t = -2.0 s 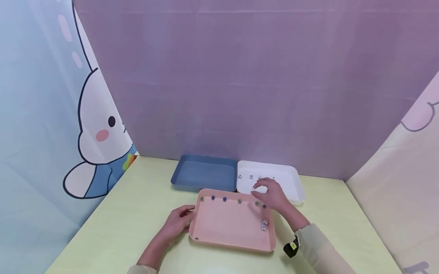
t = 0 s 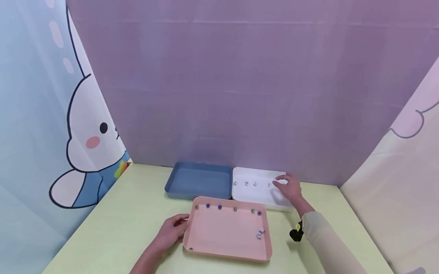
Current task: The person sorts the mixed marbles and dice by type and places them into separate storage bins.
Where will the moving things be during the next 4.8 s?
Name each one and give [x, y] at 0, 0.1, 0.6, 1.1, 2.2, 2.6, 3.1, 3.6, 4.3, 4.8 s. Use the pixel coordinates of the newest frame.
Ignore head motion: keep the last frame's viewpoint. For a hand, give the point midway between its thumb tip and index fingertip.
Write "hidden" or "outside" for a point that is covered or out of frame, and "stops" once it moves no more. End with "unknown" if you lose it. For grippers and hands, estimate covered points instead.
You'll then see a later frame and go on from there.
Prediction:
small white die: [274, 180] [275, 180] [274, 189] stops
right hand: [274, 182] [274, 182] [276, 182] [276, 183] [253, 212] [256, 230] stops

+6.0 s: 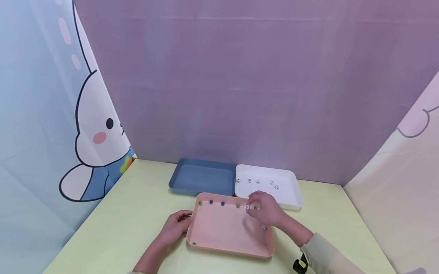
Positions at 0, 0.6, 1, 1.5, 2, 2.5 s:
small white die: [248, 207] [249, 203] [249, 198] [249, 191] [250, 187] [253, 184]
right hand: [246, 210] [248, 205] [249, 201] [247, 193] [249, 189] [252, 186]

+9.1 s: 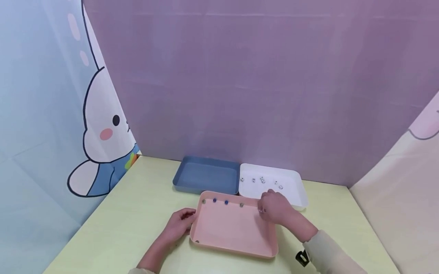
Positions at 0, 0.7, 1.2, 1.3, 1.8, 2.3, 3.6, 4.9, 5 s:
small white die: hidden [259, 195] [260, 185] [260, 184] [261, 180] [262, 178] [264, 188] stops
right hand: [261, 212] [257, 197] [259, 187] [259, 186] [260, 181] [263, 179] [267, 184] [270, 206] [270, 208]

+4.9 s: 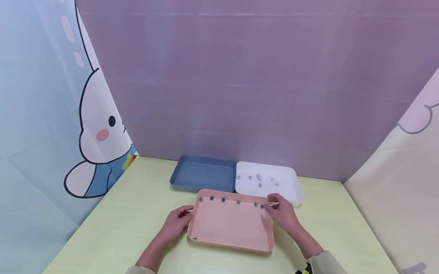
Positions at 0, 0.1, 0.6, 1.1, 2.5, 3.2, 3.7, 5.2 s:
left hand: [193, 210] [193, 210] [194, 210] [193, 210] [193, 211] [193, 203] [202, 196] [214, 191]
right hand: [265, 202] [266, 204] [267, 209] [267, 212] stops

